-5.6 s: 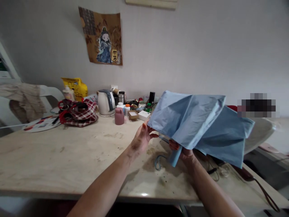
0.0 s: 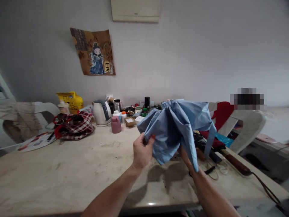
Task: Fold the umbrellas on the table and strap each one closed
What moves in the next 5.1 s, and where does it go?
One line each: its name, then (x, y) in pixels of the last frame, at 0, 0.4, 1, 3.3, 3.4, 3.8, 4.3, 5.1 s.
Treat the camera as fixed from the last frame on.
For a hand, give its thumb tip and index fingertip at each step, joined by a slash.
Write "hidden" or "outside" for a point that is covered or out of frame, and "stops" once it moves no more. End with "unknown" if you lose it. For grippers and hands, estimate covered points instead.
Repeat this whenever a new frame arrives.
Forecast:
light blue folding umbrella: (176, 130) (173, 128) (174, 129) (169, 132) (175, 129) (182, 128) (178, 127) (174, 128)
left hand: (155, 136)/(151, 135) (147, 135)/(141, 126) (151, 132)/(149, 133) unknown

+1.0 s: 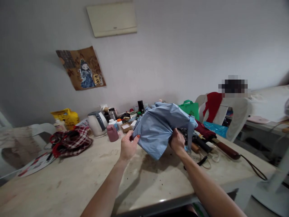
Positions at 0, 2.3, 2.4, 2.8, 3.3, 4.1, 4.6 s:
light blue folding umbrella: (162, 128) (158, 132) (161, 128) (166, 126) (164, 125) (160, 127) (153, 133)
right hand: (174, 136)/(171, 131) (154, 146)/(154, 143) (155, 144)/(155, 142) (159, 140)/(163, 143) (157, 140)/(161, 140) (158, 143)/(160, 144) (151, 159)/(154, 156)

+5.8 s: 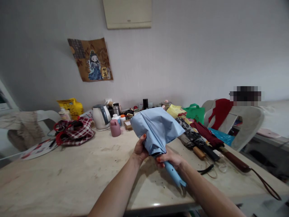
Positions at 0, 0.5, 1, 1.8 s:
light blue folding umbrella: (157, 136) (152, 134) (156, 138) (156, 140)
right hand: (158, 161)/(159, 156) (169, 150)/(150, 155) (156, 159)/(149, 162) (154, 160)/(152, 160)

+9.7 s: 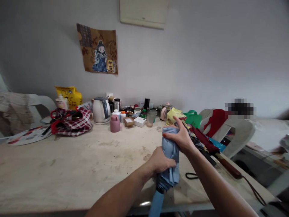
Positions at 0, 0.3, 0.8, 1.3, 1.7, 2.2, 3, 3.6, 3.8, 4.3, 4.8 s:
light blue folding umbrella: (168, 162) (169, 164) (169, 164) (172, 168) (168, 166) (167, 164) (161, 157) (153, 151) (153, 151) (156, 149) (151, 151)
left hand: (175, 165)/(173, 159) (177, 166)/(177, 158) (176, 165)/(173, 159) (173, 165)/(182, 162) (178, 166)/(173, 161) (175, 159)/(174, 158) (168, 152)/(167, 149) (162, 144)/(159, 141) (162, 144)/(159, 140) (165, 149)/(161, 139) (156, 151)/(160, 145)
right hand: (164, 134)/(170, 117) (166, 126)/(167, 121) (166, 134)/(171, 119) (169, 130)/(171, 125) (164, 132)/(166, 126) (175, 128)/(174, 124) (196, 159)/(192, 160) (190, 151)/(190, 145) (188, 151)/(187, 147) (200, 155)/(204, 167) (181, 144)/(175, 143)

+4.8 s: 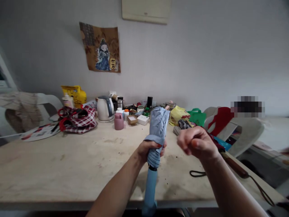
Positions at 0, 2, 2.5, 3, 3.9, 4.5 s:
light blue folding umbrella: (155, 148) hidden (185, 161) (169, 150) (151, 138) (155, 138)

